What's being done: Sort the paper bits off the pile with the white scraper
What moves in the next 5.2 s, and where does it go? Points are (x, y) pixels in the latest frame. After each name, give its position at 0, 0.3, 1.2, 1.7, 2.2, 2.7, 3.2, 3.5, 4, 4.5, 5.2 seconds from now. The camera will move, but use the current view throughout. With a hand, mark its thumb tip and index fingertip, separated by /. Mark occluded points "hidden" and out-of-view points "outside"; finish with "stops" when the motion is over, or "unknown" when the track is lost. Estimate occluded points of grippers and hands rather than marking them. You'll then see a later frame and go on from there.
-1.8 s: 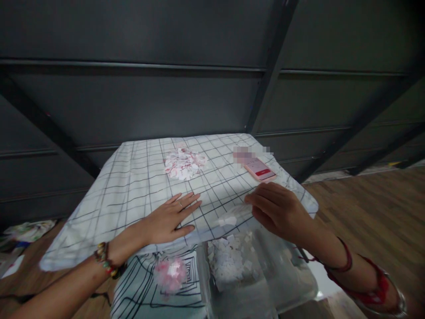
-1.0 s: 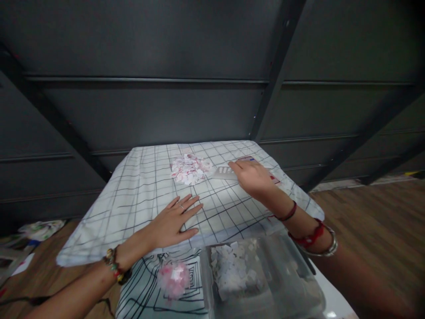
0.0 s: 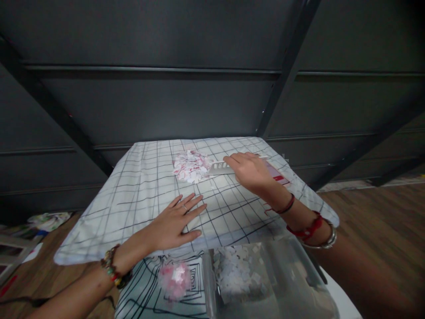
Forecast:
white slotted scraper: (222, 168) (224, 165) (229, 166) (226, 168) (226, 171) (229, 172) (229, 176) (227, 175) (232, 182) (230, 190) (195, 205)
small pink paper scrap: hidden hidden hidden (214, 183) (214, 183) (214, 183) (215, 185) (215, 185) (216, 189) (214, 194) hidden
left hand: (199, 233)/(206, 207) (199, 233)/(206, 207) (200, 232)/(208, 207) (199, 232)/(208, 207) (199, 232)/(208, 207) (199, 231)/(207, 208) (199, 231)/(207, 208) (199, 231)/(207, 207) (199, 231)/(208, 208) (193, 226)/(198, 202) (160, 233)/(167, 205)
right hand: (236, 163)/(226, 164) (240, 160)/(229, 160) (244, 161)/(232, 162) (242, 163)/(230, 164) (243, 165)/(231, 167) (246, 167)/(233, 168) (249, 170)/(236, 172) (245, 169)/(233, 172) (252, 176)/(238, 178) (246, 188)/(234, 187) (216, 202)/(204, 202)

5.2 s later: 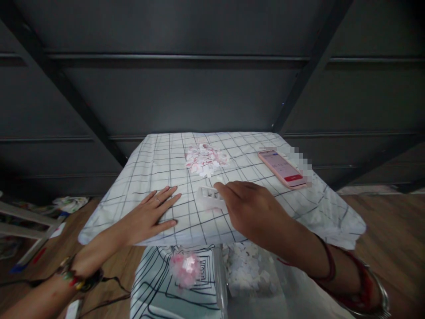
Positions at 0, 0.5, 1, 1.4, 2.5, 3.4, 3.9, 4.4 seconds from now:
white slotted scraper: (213, 198) (212, 203) (182, 247) (225, 196) (245, 157) (241, 163) (239, 163) (235, 162)
left hand: (174, 223)/(181, 196) (170, 223)/(175, 198) (169, 224)/(174, 199) (170, 224)/(175, 199) (216, 196)/(217, 192) (211, 187)/(218, 188) (208, 193)/(214, 192) (207, 194)/(215, 192)
right hand: (236, 196)/(222, 196) (235, 206)/(220, 201) (210, 242)/(193, 245) (244, 190)/(232, 186) (249, 147)/(245, 146) (245, 154)/(240, 154) stops

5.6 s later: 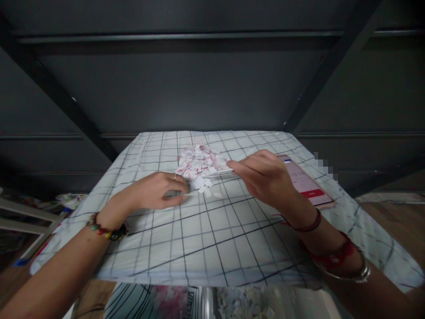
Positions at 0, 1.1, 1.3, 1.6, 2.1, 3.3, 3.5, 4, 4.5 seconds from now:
white slotted scraper: (224, 175) (221, 180) (227, 181) (226, 180) (228, 176) (227, 177) (229, 177) (237, 187) (225, 179)
clump of white paper bits: (205, 186) (211, 193) (212, 195) (210, 194) (210, 194) (210, 194) (210, 194) (209, 195) (210, 200)
right hand: (242, 170)/(228, 169) (245, 174)/(231, 177) (245, 174)/(233, 175) (246, 174)/(233, 176) (247, 171)/(236, 173) (248, 172)/(238, 174) (249, 170)/(240, 172) (253, 173)/(247, 176) (246, 174)/(235, 174)

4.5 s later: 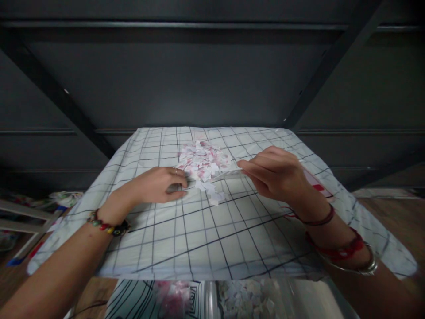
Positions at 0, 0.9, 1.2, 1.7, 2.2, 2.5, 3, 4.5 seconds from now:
white slotted scraper: (228, 175) (228, 177) (236, 180) (233, 183) (242, 184) (240, 184) (238, 189) (259, 243)
clump of white paper bits: (212, 193) (212, 193) (220, 200) (222, 202) (225, 207) (224, 209) (224, 213) (247, 269)
left hand: (186, 192)/(186, 193) (186, 192)/(186, 193) (186, 192)/(185, 194) (186, 192)/(185, 194) (186, 191)/(185, 193) (186, 191)/(186, 193) (194, 200)/(191, 197) (203, 250)/(218, 225)
right hand: (250, 169)/(239, 169) (248, 171)/(238, 175) (252, 173)/(246, 176) (250, 175)/(243, 177) (257, 171)/(252, 174) (255, 172)/(251, 174) (254, 180)/(250, 183) (287, 229)/(272, 236)

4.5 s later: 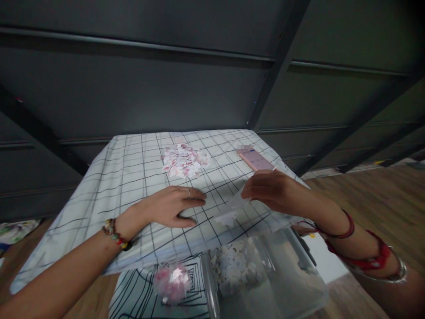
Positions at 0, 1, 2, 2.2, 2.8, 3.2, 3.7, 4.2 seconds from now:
white slotted scraper: (234, 206) (256, 236) (211, 170) (204, 161) (208, 161) (207, 163) (205, 165) (212, 164)
left hand: (197, 227)/(206, 207) (199, 234)/(215, 213) (180, 190)/(187, 178) (177, 187)/(183, 177) (179, 184)/(184, 177) (180, 184)/(186, 177) (180, 186)/(187, 178) (182, 188)/(191, 179)
right hand: (248, 192)/(241, 200) (285, 234)/(276, 247) (217, 163)/(218, 166) (209, 154)/(209, 157) (216, 155)/(214, 158) (218, 156)/(215, 160) (218, 159)/(216, 164) (220, 158)/(219, 162)

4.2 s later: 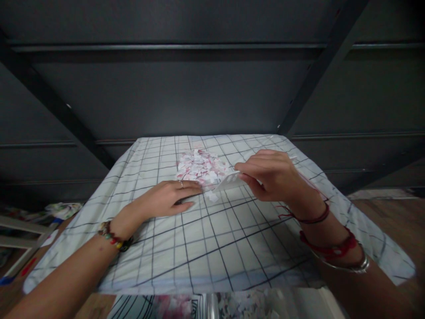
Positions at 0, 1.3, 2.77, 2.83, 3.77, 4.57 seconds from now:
white slotted scraper: (230, 182) (236, 185) (220, 263) (212, 281) hidden (246, 237)
small white paper scraps: (212, 196) (217, 201) (203, 253) (196, 265) hidden hidden
left hand: (193, 203)/(204, 193) (195, 205)/(205, 196) (154, 253)/(195, 219) (152, 255)/(195, 222) (152, 259)/(196, 222) outside/(182, 316)
right hand: (242, 175)/(239, 179) (246, 176)/(247, 182) (244, 276)/(237, 271) (236, 294)/(228, 289) unknown

